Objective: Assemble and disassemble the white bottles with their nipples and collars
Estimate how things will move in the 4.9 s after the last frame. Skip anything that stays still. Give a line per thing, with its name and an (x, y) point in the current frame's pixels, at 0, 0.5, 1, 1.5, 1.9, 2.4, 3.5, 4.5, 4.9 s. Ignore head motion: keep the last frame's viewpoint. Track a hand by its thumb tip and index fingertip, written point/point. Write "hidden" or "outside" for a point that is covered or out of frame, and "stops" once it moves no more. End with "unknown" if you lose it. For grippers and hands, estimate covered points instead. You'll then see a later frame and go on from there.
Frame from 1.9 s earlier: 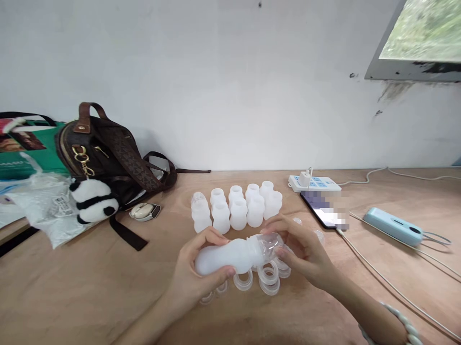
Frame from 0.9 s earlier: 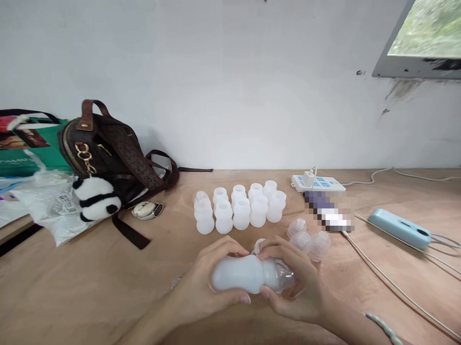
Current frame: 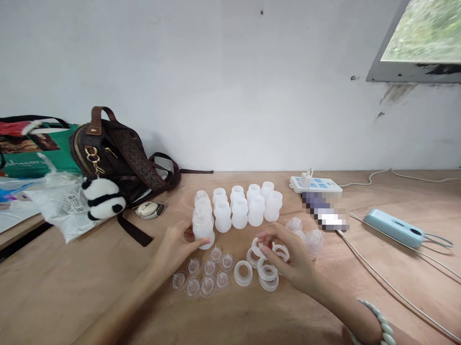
white plastic bottle: (204, 230) (205, 221) stops
clear silicone nipple: (194, 266) (194, 266) (194, 266) (193, 254) (232, 234) (249, 247) (257, 257) (267, 262) (272, 250)
translucent white collar ring: (259, 247) (259, 247) (260, 246) (261, 245) (268, 238) (252, 247) (250, 257) (252, 260) (261, 250)
left hand: (211, 237)/(204, 231) (210, 227)/(201, 226) (194, 254)/(204, 250) (193, 255)/(199, 254) (245, 241)/(237, 232) (260, 261)/(253, 239) (264, 273)/(259, 254) (266, 283)/(246, 248) (226, 220)/(231, 204)
right hand: (263, 246)/(259, 243) (269, 230)/(267, 234) (267, 236)/(262, 245) (269, 244)/(262, 251) (273, 250)/(278, 238) (258, 259)/(252, 243) (262, 256)/(271, 271) (252, 274)/(249, 250) (261, 259)/(260, 237)

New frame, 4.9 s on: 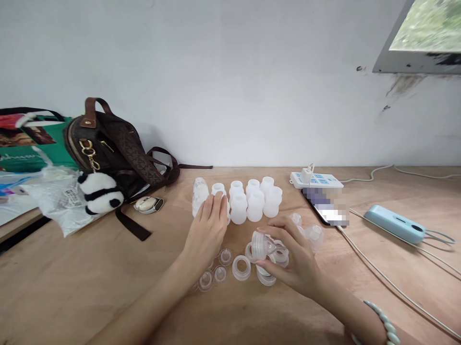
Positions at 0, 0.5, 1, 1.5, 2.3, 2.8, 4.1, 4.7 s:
white plastic bottle: (223, 210) (230, 222) (229, 272) (239, 265) (244, 265) (242, 256) (244, 249) (225, 224)
clear silicone nipple: (270, 246) (276, 243) (269, 247) (271, 258) (270, 259) (276, 251) (285, 235) (265, 204)
translucent white collar ring: (259, 246) (263, 243) (258, 247) (260, 260) (259, 262) (263, 252) (274, 240) (254, 210)
clear dome cap: hidden hidden (293, 222) (293, 222) (293, 222) (293, 222) hidden (301, 201)
left hand: (224, 216)/(229, 200) (229, 221)/(233, 226) (254, 254)/(238, 231) (264, 290)/(243, 247) (274, 293)/(253, 257) (258, 276)/(249, 242) (244, 264)/(244, 247) (222, 227)/(215, 216)
right hand: (259, 254)/(258, 233) (262, 252)/(262, 229) (260, 258)/(255, 234) (248, 268)/(256, 260) (255, 261)/(260, 257) (256, 263)/(255, 245) (283, 214)/(280, 237) (304, 201)/(308, 203)

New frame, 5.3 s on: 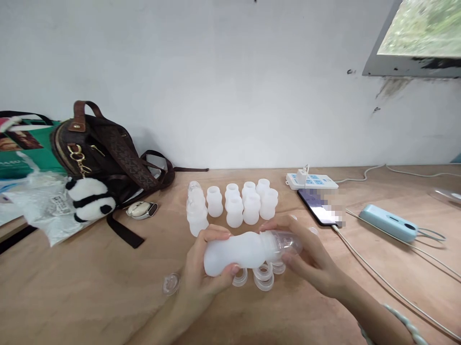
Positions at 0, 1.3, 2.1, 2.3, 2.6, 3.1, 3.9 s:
white plastic bottle: (234, 253) (242, 241) (227, 230) (224, 225) (220, 222) (218, 212) (218, 212)
clear silicone nipple: (282, 243) (274, 231) (228, 208) (225, 205) (220, 204) hidden hidden
translucent white collar ring: (269, 246) (265, 235) (228, 218) (225, 215) (220, 213) (217, 203) (217, 203)
clear dome cap: (287, 244) (275, 231) (228, 205) (225, 203) (220, 203) (216, 196) (216, 196)
white charging cable: (384, 280) (384, 280) (384, 280) (384, 280) (384, 280) (362, 253) (346, 233)
left hand: (236, 259)/(229, 240) (242, 253)/(241, 230) (223, 241)/(221, 251) (230, 245)/(229, 258) (228, 238)/(227, 253) (226, 232)/(231, 234) (225, 232)/(229, 228)
right hand: (279, 254)/(265, 232) (258, 250)/(270, 217) (228, 231)/(229, 217) (228, 229)/(226, 215) (232, 229)/(228, 216) (311, 207)/(307, 210) (334, 225)/(338, 232)

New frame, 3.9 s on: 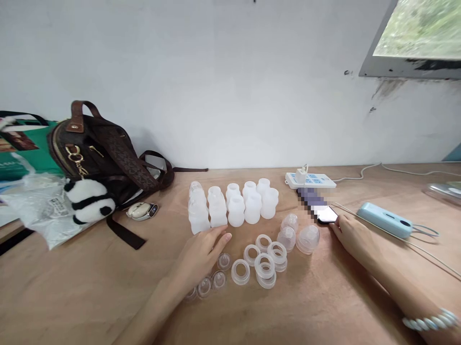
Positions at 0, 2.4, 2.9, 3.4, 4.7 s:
white charging cable: (344, 231) hidden hidden outside outside
left hand: (228, 232)/(230, 228) (225, 226)/(226, 222) (229, 227)/(229, 223) (227, 224)/(227, 219) outside

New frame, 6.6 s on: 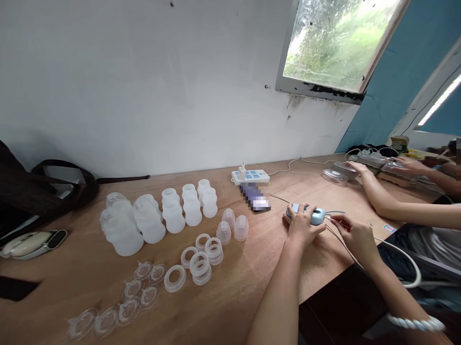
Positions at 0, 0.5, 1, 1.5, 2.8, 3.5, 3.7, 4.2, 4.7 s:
clear silicone nipple: (82, 324) (82, 324) (82, 324) (82, 324) (82, 324) (82, 324) (82, 324) (82, 324) (64, 308)
light blue power bank: (305, 214) (306, 214) (306, 214) (306, 214) (304, 214) (286, 210) stops
white charging cable: (403, 254) (404, 252) (405, 249) (406, 253) (395, 249) (358, 230) (313, 223) stops
left hand: (328, 225)/(319, 209) (329, 226)/(319, 209) (329, 226)/(319, 209) (327, 226)/(319, 210) (322, 239)/(311, 212) (209, 289)/(234, 282) (147, 250)/(163, 248) outside/(93, 302) (63, 316)/(72, 303)
right hand: (330, 218)/(328, 222) (329, 216)/(327, 221) (329, 214)/(329, 222) (329, 220)/(329, 226) (324, 225)/(327, 230) (311, 213)/(314, 219) (285, 197)/(285, 201) (216, 228)/(217, 226) (200, 272)/(191, 262)

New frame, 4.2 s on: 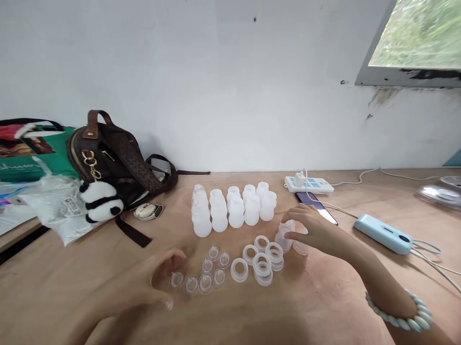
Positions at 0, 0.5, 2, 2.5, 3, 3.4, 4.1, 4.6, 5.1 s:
white plastic bottle: (216, 194) (216, 194) (216, 194) (216, 194) (216, 194) (216, 194) (218, 192) (233, 195) (236, 234)
clear silicone nipple: (177, 279) (177, 261) (249, 243) (254, 251) (251, 251) (259, 251) (270, 230) (277, 224) (276, 223)
translucent white collar ring: (262, 264) (261, 261) (245, 244) (246, 250) (241, 251) (248, 252) (261, 229) (267, 221) (266, 221)
left hand: (174, 300)/(187, 263) (175, 266)/(178, 258) (247, 246)/(249, 237) (256, 262)/(251, 244) (249, 265)/(243, 244) (258, 270)/(252, 246) (217, 191)/(222, 194) (232, 193)/(237, 182) (240, 243)/(241, 222)
right hand: (283, 232)/(282, 229) (265, 269)/(257, 257) (249, 246)/(259, 252) (252, 245)/(261, 257) (255, 245)/(263, 259) (248, 261)/(244, 241) (257, 235)/(260, 220) (264, 227)/(268, 213) (263, 227)/(267, 214)

